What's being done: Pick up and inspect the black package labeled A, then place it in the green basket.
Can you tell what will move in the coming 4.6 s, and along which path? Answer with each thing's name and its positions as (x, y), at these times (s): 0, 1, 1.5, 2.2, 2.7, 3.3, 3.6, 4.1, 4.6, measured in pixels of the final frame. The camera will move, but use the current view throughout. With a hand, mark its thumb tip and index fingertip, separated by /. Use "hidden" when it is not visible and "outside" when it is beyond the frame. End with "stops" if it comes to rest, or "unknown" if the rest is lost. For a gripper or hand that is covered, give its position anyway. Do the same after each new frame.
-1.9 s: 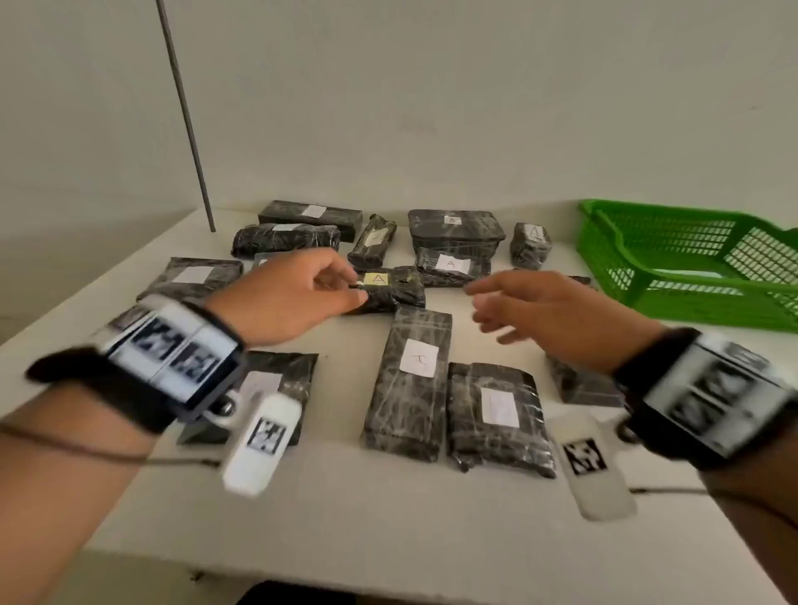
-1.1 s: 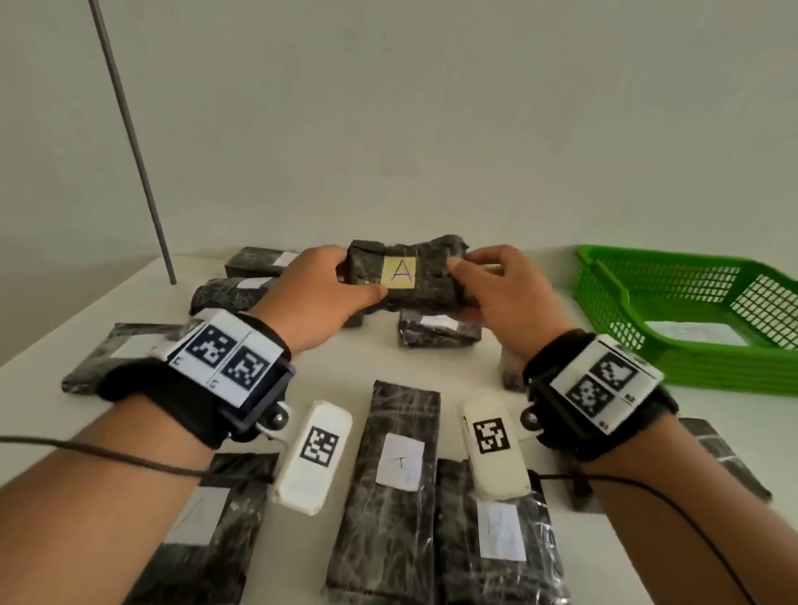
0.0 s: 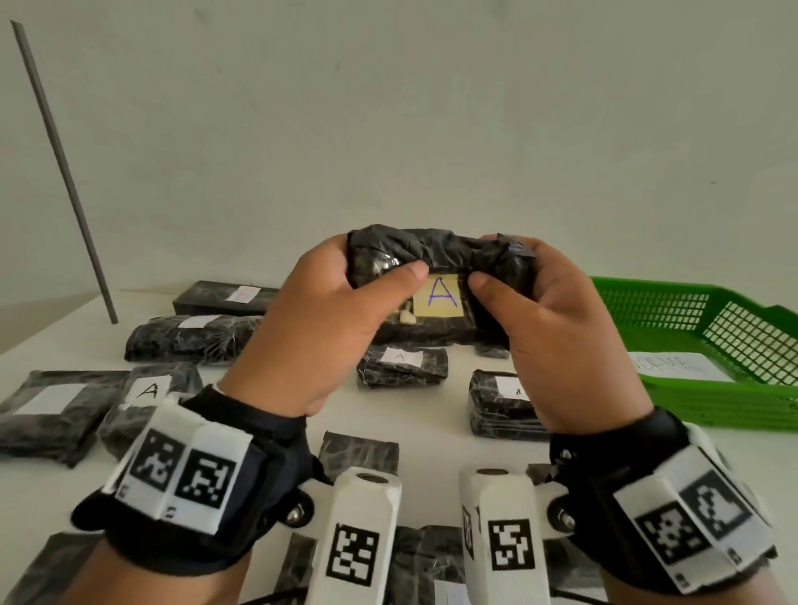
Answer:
black package with yellow A label: (439, 289) (443, 277) (432, 281) (424, 279) (443, 288) (438, 286) (442, 280) (431, 286) (446, 281)
left hand: (424, 259)/(429, 260) (418, 263)/(430, 254) (401, 260)/(407, 242) (388, 270)/(391, 241) (424, 281)/(427, 251) (419, 303)/(422, 259) (423, 305)/(425, 253) (405, 304)/(414, 259) (406, 310)/(421, 257)
right hand: (478, 274)/(472, 252) (491, 258)/(488, 225) (486, 271)/(487, 234) (468, 285)/(458, 264) (452, 288)/(469, 269) (446, 310)/(461, 258) (466, 312)/(460, 258) (487, 315)/(452, 273) (505, 296)/(509, 203)

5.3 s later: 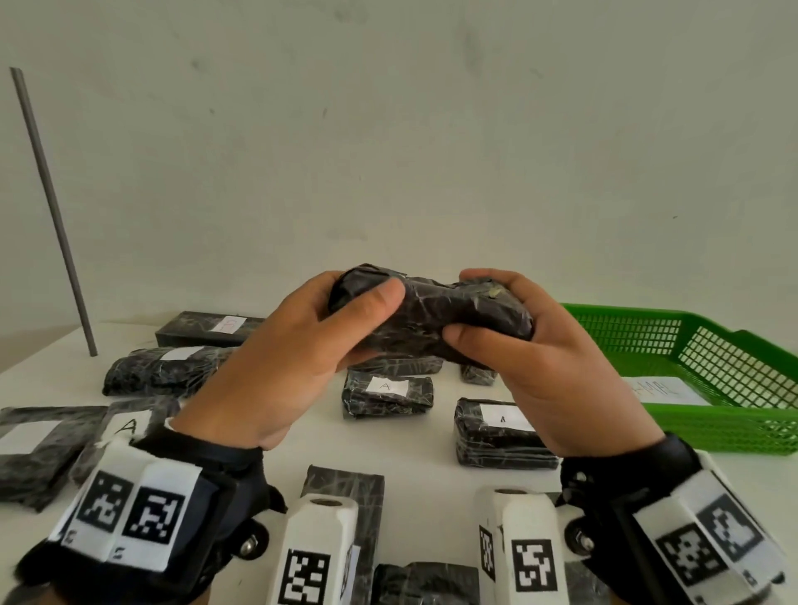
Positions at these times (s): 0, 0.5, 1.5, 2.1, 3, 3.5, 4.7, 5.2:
black package with yellow A label: (429, 314) (419, 329) (432, 327) (426, 319) stops
left hand: (393, 302)/(394, 292) (398, 307)/(419, 318) (410, 315)/(421, 315) (405, 322)/(415, 316) (399, 312)/(388, 334) (409, 310)/(376, 341) (399, 304)/(369, 319) (411, 310)/(410, 306)
right hand: (451, 335)/(457, 284) (446, 323)/(444, 281) (478, 325)/(453, 263) (432, 327)/(443, 281) (472, 320)/(441, 303) (452, 323)/(439, 299) (446, 320)/(454, 272) (457, 333)/(454, 281)

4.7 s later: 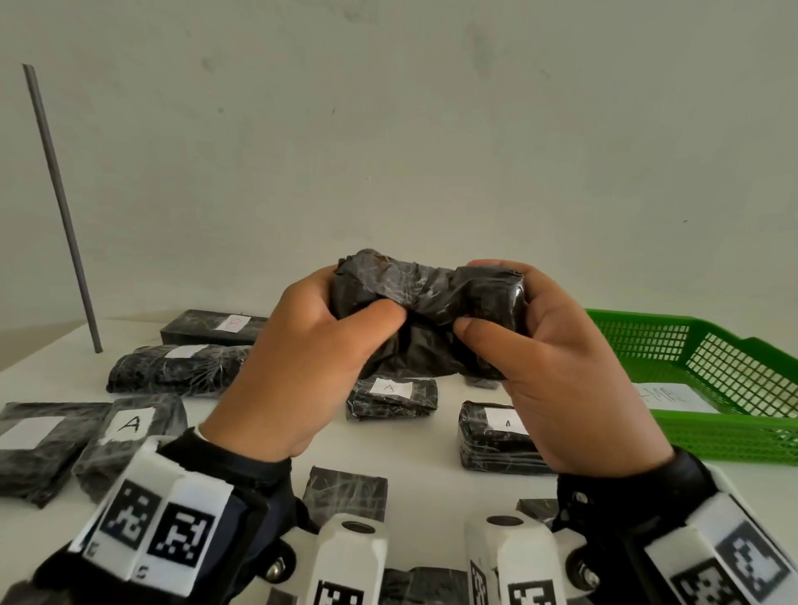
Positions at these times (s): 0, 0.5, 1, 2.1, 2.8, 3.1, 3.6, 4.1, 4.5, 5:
black package with yellow A label: (429, 314) (435, 315) (433, 315) (433, 321) (445, 314) (444, 317) (439, 323) (440, 324) (443, 326) (435, 323)
left hand: (407, 305)/(375, 320) (419, 311)/(417, 307) (404, 310)/(415, 306) (402, 323)/(376, 328) (419, 324)/(425, 309) (415, 318)/(423, 305) (411, 318)/(431, 314) (409, 317)/(417, 321) (425, 315)/(420, 319) (423, 318)/(433, 318)
right hand: (454, 321)/(463, 273) (465, 335)/(462, 282) (458, 334)/(459, 284) (480, 342)/(454, 293) (478, 329)/(476, 276) (480, 334)/(473, 277) (469, 333)/(462, 290) (492, 327)/(459, 291) (477, 330)/(459, 299) (491, 338)/(464, 279)

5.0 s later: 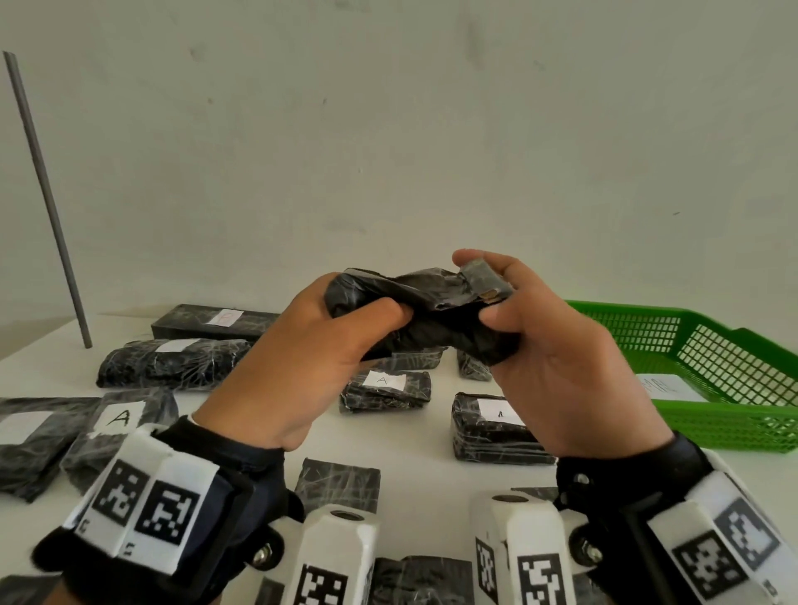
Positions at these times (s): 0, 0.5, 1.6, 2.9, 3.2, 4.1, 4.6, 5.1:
black package with yellow A label: (425, 312) (426, 299) (425, 314) (396, 321) (391, 342) (430, 302) (430, 310) (425, 305)
left hand: (413, 307)/(423, 307) (427, 303)/(437, 288) (416, 305)/(425, 298) (376, 272)/(383, 287) (386, 321)/(384, 280) (428, 308)/(427, 270) (412, 306)/(419, 284) (413, 312)/(414, 286)
right hand: (481, 326)/(454, 268) (448, 303)/(450, 269) (449, 318)/(439, 305) (422, 354)/(423, 324) (443, 290)/(440, 298) (452, 314)/(450, 276) (450, 309)/(446, 292) (446, 308)/(446, 279)

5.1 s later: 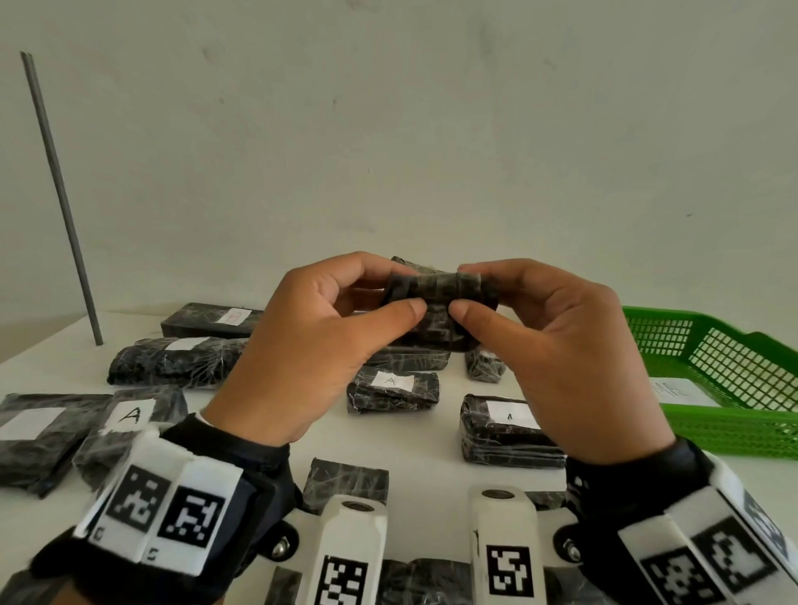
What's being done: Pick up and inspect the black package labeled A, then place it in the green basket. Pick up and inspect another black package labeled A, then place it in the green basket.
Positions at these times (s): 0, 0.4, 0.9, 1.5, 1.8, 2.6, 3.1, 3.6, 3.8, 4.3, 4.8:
black package with yellow A label: (439, 306) (435, 302) (433, 302) (383, 308) (444, 360) (760, 308) (658, 328) (613, 336) (616, 349) stops
black package with white A label: (510, 430) (510, 430) (510, 430) (510, 430) (510, 430) (510, 430) (510, 430) (510, 430) (510, 430) (510, 430) (482, 382)
left hand: (426, 312)/(427, 286) (419, 313)/(423, 287) (413, 314)/(428, 287) (386, 311)/(379, 259) (413, 340)/(431, 264) (632, 347)/(616, 278) (594, 359)/(576, 320) (579, 359)/(574, 327) (579, 358)/(574, 327) (494, 342)/(497, 340) (466, 335)/(427, 362)
right hand: (459, 308)/(459, 279) (457, 314)/(460, 286) (455, 325)/(464, 305) (471, 328)/(451, 284) (481, 388)/(465, 316) (713, 359)/(700, 303) (671, 348)/(669, 329) (610, 345)/(590, 333) (605, 340)/(583, 331) (544, 370)/(537, 352) (512, 413)/(488, 351)

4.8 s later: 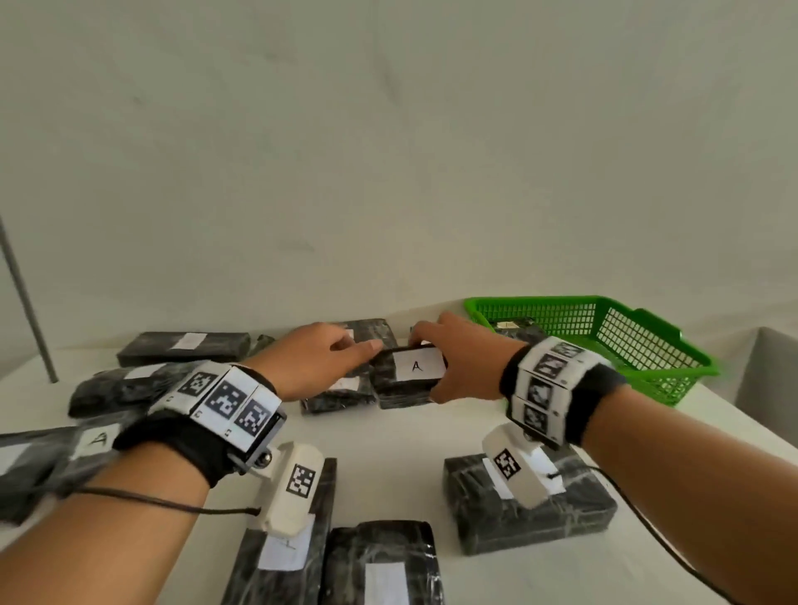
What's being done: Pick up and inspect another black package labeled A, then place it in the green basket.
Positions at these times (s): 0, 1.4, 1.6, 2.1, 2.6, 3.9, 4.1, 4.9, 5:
black package with white A label: (411, 375) (330, 316) (330, 317) (328, 316) (331, 303) (336, 317) (332, 317) stops
left hand: (386, 338)/(360, 364) (294, 286)/(297, 285) (292, 304)/(300, 287) (303, 299)/(298, 286) (276, 290)/(296, 264) (298, 321)/(300, 290) (299, 321)/(297, 286) (290, 330)/(287, 288) (291, 328)/(290, 287)
right hand: (431, 397)/(412, 349) (337, 300)/(343, 288) (318, 299)/(343, 285) (322, 303)/(343, 283) (369, 278)/(359, 267) (325, 311)/(354, 281) (315, 312)/(350, 280) (320, 328)/(347, 285) (318, 324)/(345, 285)

